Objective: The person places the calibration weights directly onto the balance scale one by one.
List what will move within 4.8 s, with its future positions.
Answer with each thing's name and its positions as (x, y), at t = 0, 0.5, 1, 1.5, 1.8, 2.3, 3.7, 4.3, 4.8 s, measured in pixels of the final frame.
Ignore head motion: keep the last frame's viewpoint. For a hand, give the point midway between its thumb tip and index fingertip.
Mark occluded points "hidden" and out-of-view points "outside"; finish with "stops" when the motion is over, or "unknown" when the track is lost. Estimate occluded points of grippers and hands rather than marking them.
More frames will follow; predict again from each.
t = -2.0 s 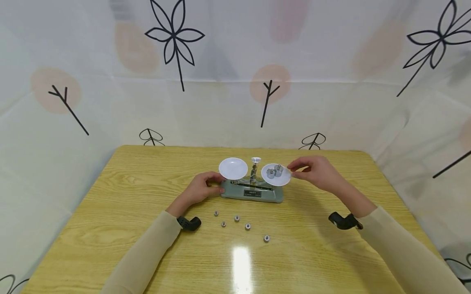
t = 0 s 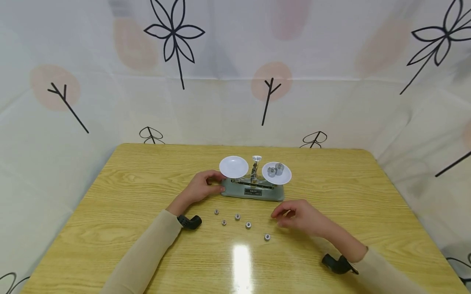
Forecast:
larger steel calibration weight: (267, 238) (267, 238) (267, 238) (267, 238) (267, 238) (267, 238) (279, 216) (285, 202) (290, 190)
right hand: (282, 222) (274, 235) (271, 239) (272, 241) (271, 241) (271, 240) (285, 218) (291, 204) (297, 192)

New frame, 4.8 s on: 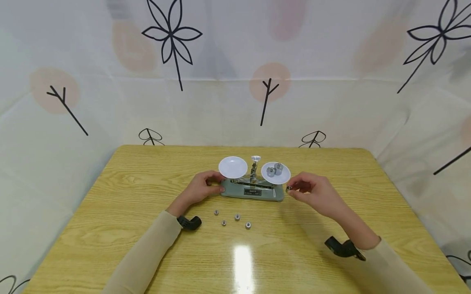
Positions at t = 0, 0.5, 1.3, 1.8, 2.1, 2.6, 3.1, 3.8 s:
larger steel calibration weight: (288, 189) (287, 180) (281, 175) (278, 176) stops
right hand: (295, 191) (294, 182) (288, 180) (287, 180) (288, 178) (293, 174) (302, 170) (302, 177)

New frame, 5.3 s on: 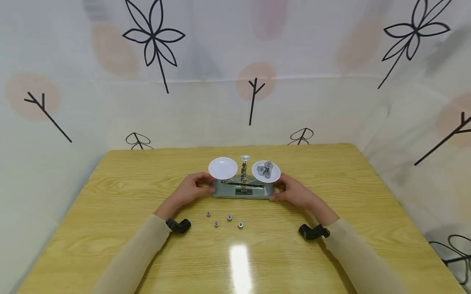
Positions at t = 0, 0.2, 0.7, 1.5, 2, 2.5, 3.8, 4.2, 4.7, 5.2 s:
small steel calibration weight: (208, 214) (208, 214) (208, 214) (208, 214) (208, 214) (208, 215) (208, 214) (207, 213) (207, 208) (203, 197)
left hand: (221, 186) (220, 186) (216, 198) (217, 214) (216, 217) (216, 218) (215, 216) (215, 214) (213, 208) (210, 198)

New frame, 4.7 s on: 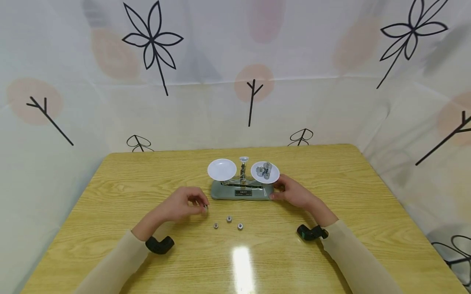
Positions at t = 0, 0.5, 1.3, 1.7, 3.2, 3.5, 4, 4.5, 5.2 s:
small steel calibration weight: (206, 209) (202, 198) (200, 185) (201, 179) (215, 167) (220, 168) stops
left hand: (212, 209) (209, 199) (207, 187) (209, 180) (221, 168) (226, 169) (230, 171) (227, 171) (217, 176)

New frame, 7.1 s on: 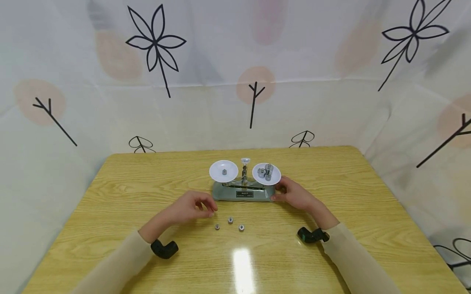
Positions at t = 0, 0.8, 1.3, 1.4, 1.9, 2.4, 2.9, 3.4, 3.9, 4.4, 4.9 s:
small steel calibration weight: (217, 227) (217, 227) (218, 227) (218, 227) (218, 227) (218, 225) (218, 222) (215, 218) (213, 213) (209, 205) (209, 196)
left hand: (221, 213) (225, 228) (225, 229) (225, 229) (226, 229) (225, 227) (224, 223) (222, 219) (219, 214) (215, 205) (215, 197)

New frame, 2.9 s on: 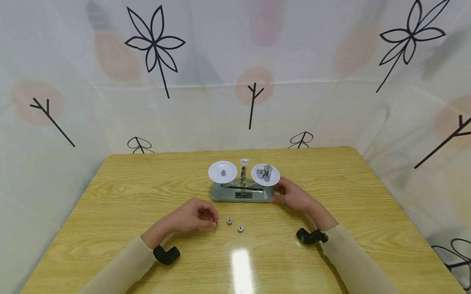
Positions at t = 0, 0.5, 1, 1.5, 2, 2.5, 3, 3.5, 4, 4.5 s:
small steel calibration weight: (216, 223) (214, 219) (211, 214) (208, 205) (207, 196) (208, 188) (210, 182) (212, 176) (216, 173) (221, 174)
left hand: (223, 224) (221, 220) (218, 215) (214, 206) (214, 197) (215, 190) (216, 184) (219, 178) (222, 174) (227, 175)

